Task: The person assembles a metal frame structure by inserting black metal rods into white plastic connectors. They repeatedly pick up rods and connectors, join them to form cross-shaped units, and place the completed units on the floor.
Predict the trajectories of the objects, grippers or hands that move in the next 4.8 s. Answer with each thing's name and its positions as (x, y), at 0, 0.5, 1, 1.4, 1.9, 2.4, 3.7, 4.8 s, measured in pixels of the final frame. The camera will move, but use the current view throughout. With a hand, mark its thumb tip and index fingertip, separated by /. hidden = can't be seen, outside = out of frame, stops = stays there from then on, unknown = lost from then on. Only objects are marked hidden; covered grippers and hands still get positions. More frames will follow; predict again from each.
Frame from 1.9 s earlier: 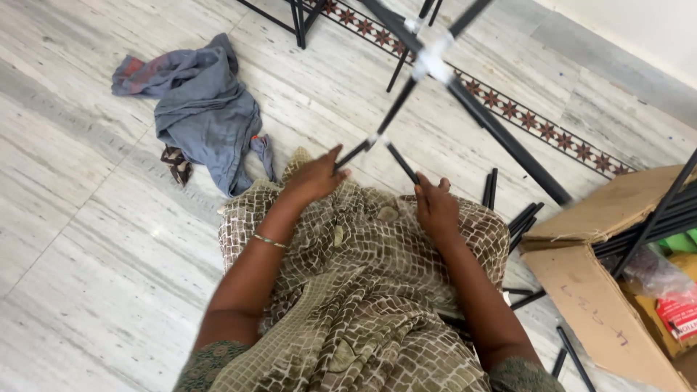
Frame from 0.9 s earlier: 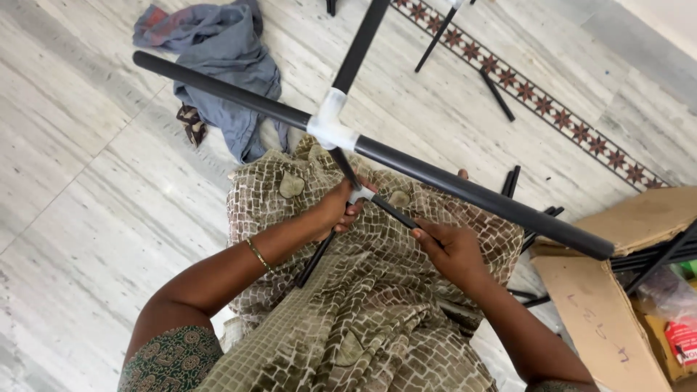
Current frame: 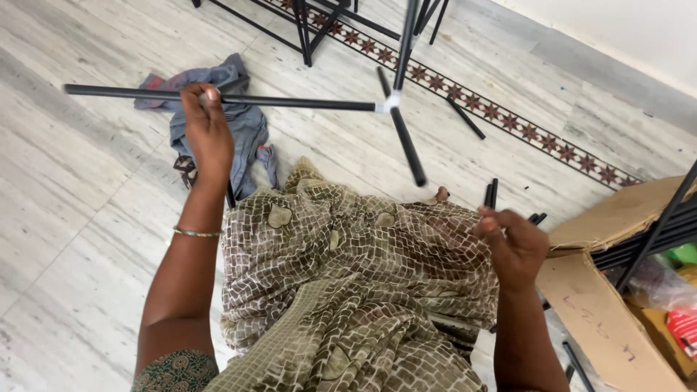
black rod frame unit with white connectors: (300, 103) (358, 172) (353, 199) (349, 213) (343, 216) (387, 159) (318, 173) (319, 197)
left hand: (211, 90)/(213, 93) (288, 164)/(256, 142) (366, 202)/(364, 176) (374, 219)/(354, 218) (372, 219)/(353, 221) (309, 159)/(294, 135) (286, 94)/(293, 111) (285, 90)/(258, 56)
right hand: (487, 219)/(481, 216) (438, 213)/(423, 200) (443, 231)/(425, 214) (438, 227)/(422, 240) (428, 230)/(418, 249) (464, 206)/(450, 217) (347, 274)/(351, 226) (351, 300)/(356, 284)

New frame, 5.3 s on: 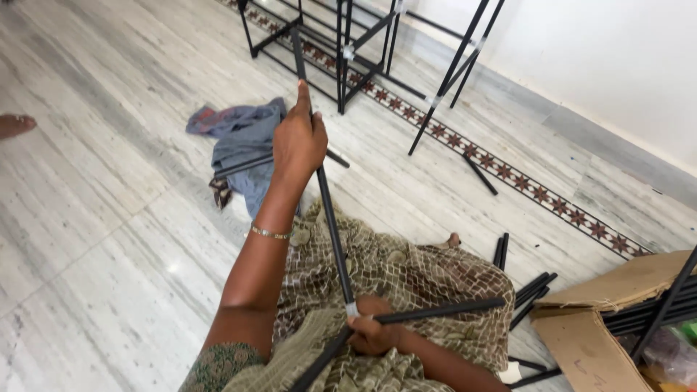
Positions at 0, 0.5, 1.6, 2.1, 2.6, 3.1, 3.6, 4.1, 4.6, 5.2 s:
black rod frame unit with white connectors: (331, 223) (321, 243) (325, 241) (351, 192) (349, 181) (350, 179) (354, 180) (358, 182) (363, 186) (315, 132)
short black metal rod: hidden hidden hidden hidden (370, 241) (384, 262) (376, 244) (373, 253) (373, 253) (235, 96)
left hand: (317, 111)/(298, 75) (298, 109)/(268, 64) (303, 106)/(276, 62) (358, 152)/(334, 114) (362, 184)/(364, 191) (364, 169)/(357, 191) (366, 174)/(354, 195) (368, 175)/(356, 197) (377, 181)/(365, 201) (255, 101)/(277, 107)
right hand: (354, 335)/(355, 319) (348, 348)/(354, 349) (342, 346)/(346, 347) (348, 254)/(349, 252) (374, 209)/(395, 178) (386, 264)/(389, 239) (372, 243)/(368, 231) (375, 237)/(360, 229) (381, 229)/(361, 230) (411, 233)/(433, 212)

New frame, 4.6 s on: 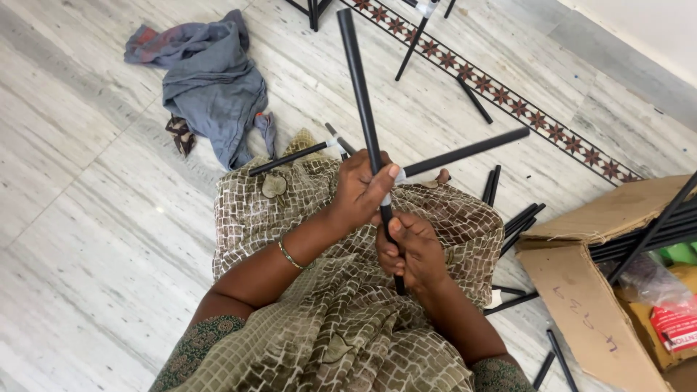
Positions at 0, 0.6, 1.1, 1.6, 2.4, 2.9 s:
black rod frame unit with white connectors: (376, 169) (307, 95) (346, 145) (434, 138) (469, 140) (506, 168)
short black metal rod: (392, 248) (187, 52) (249, 157) hidden hidden hidden
left hand: (396, 166)/(380, 188) (218, 57)/(250, 62) (258, 140)/(278, 140) (321, 136)/(361, 144) (331, 144)/(343, 150) (333, 144)/(344, 150)
right hand: (399, 219)/(375, 220) (425, 206)/(448, 178) (416, 207)/(436, 177) (487, 172)/(477, 170) (523, 168)/(537, 148) (483, 201)/(485, 169)

